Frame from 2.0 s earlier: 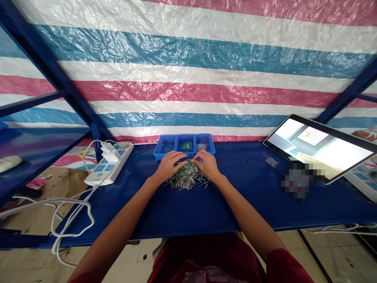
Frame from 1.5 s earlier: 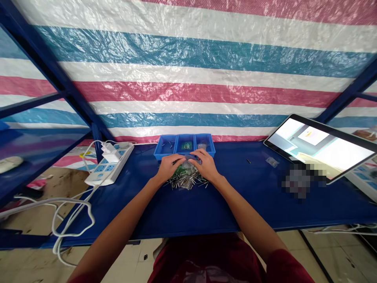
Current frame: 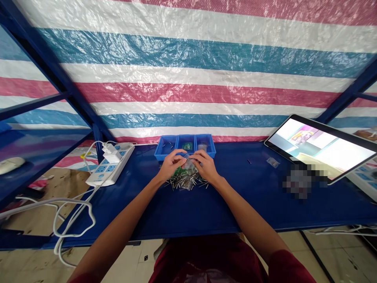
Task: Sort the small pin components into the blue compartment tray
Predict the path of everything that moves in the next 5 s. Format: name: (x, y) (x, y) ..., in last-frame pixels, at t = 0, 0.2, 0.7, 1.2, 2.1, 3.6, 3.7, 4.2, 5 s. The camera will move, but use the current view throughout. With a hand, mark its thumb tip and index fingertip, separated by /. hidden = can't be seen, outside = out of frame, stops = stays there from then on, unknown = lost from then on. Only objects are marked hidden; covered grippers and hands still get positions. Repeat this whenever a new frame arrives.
small metal pin: (188, 156) (188, 157) (188, 158) (189, 153) (187, 157) (186, 155) (187, 156) (173, 152) hidden
left hand: (186, 158)/(187, 154) (185, 158)/(188, 159) (185, 157)/(188, 154) (188, 161)/(187, 152) (186, 159)/(187, 156) (186, 159)/(186, 151) (186, 158)/(187, 154) (174, 151)/(176, 160) (188, 167)/(188, 165)
right hand: (193, 159)/(188, 158) (193, 159)/(190, 159) (192, 160)/(187, 159) (199, 158)/(188, 155) (193, 160)/(186, 159) (193, 160)/(187, 158) (192, 160)/(188, 159) (191, 162)/(191, 162) (201, 169)/(201, 168)

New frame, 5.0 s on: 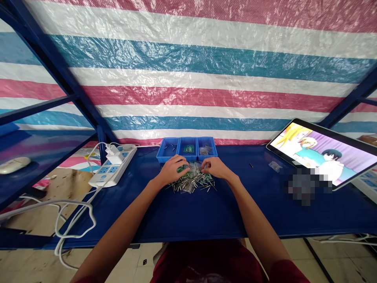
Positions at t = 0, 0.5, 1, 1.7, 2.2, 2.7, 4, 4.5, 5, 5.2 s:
small metal pin: hidden hidden (199, 169) (190, 162) (190, 162) (189, 161) (189, 161) (189, 161) (191, 159) (189, 161)
left hand: (189, 169)/(190, 168) (188, 167)/(188, 167) (188, 166)/(189, 167) (186, 162)/(187, 162) (187, 161)/(186, 163) (186, 160)/(185, 165) (186, 160)/(185, 164) (188, 161)/(186, 161) (188, 162)/(189, 161) (186, 160)/(186, 157)
right hand: (203, 171)/(203, 170) (199, 176)/(200, 175) (199, 171)/(200, 172) (191, 163)/(191, 163) (194, 160)/(193, 164) (193, 162)/(192, 163) (193, 162)/(191, 163) (193, 162)/(193, 169) (196, 159)/(193, 159) (192, 163)/(190, 162)

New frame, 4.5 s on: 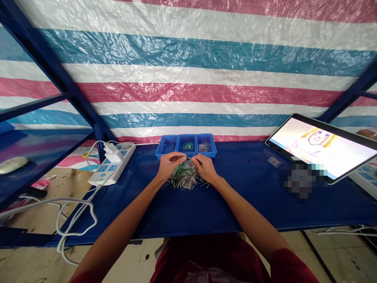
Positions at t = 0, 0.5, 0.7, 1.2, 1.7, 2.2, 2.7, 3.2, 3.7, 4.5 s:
small metal pin: (188, 158) (191, 156) (188, 158) (188, 160) (190, 158) (189, 158) (189, 155) (188, 161) (188, 156) (180, 151)
left hand: (187, 158)/(185, 157) (187, 159)/(188, 158) (185, 157)/(185, 154) (187, 157)/(186, 156) (188, 159)/(186, 161) (187, 159)/(186, 159) (185, 156)/(187, 156) (187, 159)/(188, 151) (185, 156)/(181, 164) (181, 153)/(182, 154)
right hand: (192, 158)/(192, 165) (196, 156)/(193, 156) (191, 160)/(190, 159) (189, 163)/(188, 165) (194, 157)/(193, 164) (193, 158)/(191, 161) (195, 156)/(192, 159) (188, 163)/(187, 163) (193, 158)/(191, 161) (197, 156)/(196, 159)

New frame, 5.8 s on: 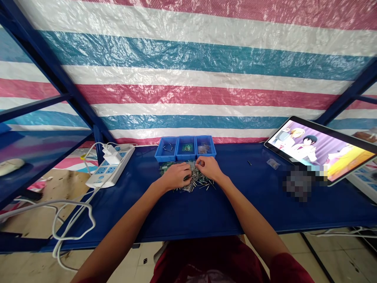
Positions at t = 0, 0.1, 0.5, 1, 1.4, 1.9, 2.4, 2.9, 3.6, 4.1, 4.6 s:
left hand: (191, 178)/(188, 179) (191, 177)/(188, 179) (186, 168)/(187, 169) (185, 162)/(186, 163) (185, 161)/(187, 161) (184, 158)/(185, 161) (186, 160)/(186, 161) (185, 157)/(187, 156) (184, 159)/(186, 158) (185, 158)/(186, 157) (184, 158)/(182, 166)
right hand: (196, 165)/(197, 167) (196, 165)/(197, 166) (195, 159)/(194, 161) (193, 161)/(192, 162) (194, 159)/(193, 163) (193, 160)/(192, 159) (193, 160)/(191, 162) (196, 158)/(192, 160) (192, 162)/(190, 160) (191, 162)/(189, 164) (192, 161)/(190, 158)

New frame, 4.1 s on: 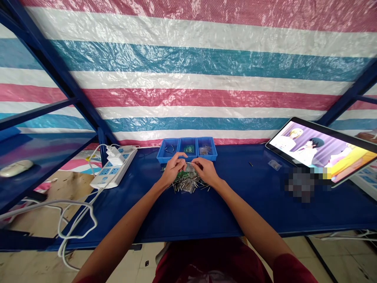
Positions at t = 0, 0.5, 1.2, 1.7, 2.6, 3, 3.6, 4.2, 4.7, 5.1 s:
small metal pin: (188, 163) (189, 159) (191, 161) (193, 158) (190, 161) (172, 150) hidden hidden hidden hidden
left hand: (186, 159)/(188, 158) (185, 159)/(183, 167) (189, 162)/(190, 162) (188, 162)/(191, 163) (187, 159)/(185, 165) (170, 147)/(172, 153) (184, 186)/(181, 179) (178, 183)/(177, 185) (181, 169)/(183, 171) (186, 162)/(187, 163)
right hand: (192, 163)/(190, 165) (194, 162)/(192, 159) (193, 162)/(191, 166) (199, 157)/(194, 158) (195, 160)/(194, 168) (196, 158)/(195, 166) (196, 158)/(196, 166) (196, 159)/(196, 167) (195, 160)/(192, 163) (194, 161)/(192, 163)

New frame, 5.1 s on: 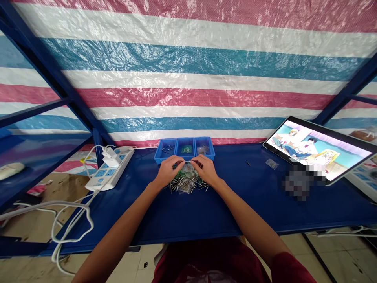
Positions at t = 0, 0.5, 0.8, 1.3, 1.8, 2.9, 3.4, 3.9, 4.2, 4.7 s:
left hand: (184, 163)/(185, 163) (183, 161)/(185, 164) (186, 161)/(184, 161) (182, 158)/(185, 155) (184, 160)/(181, 160) (183, 159)/(183, 163) (184, 161)/(184, 160) (183, 158)/(184, 158) (184, 160)/(185, 159) (186, 163)/(187, 156)

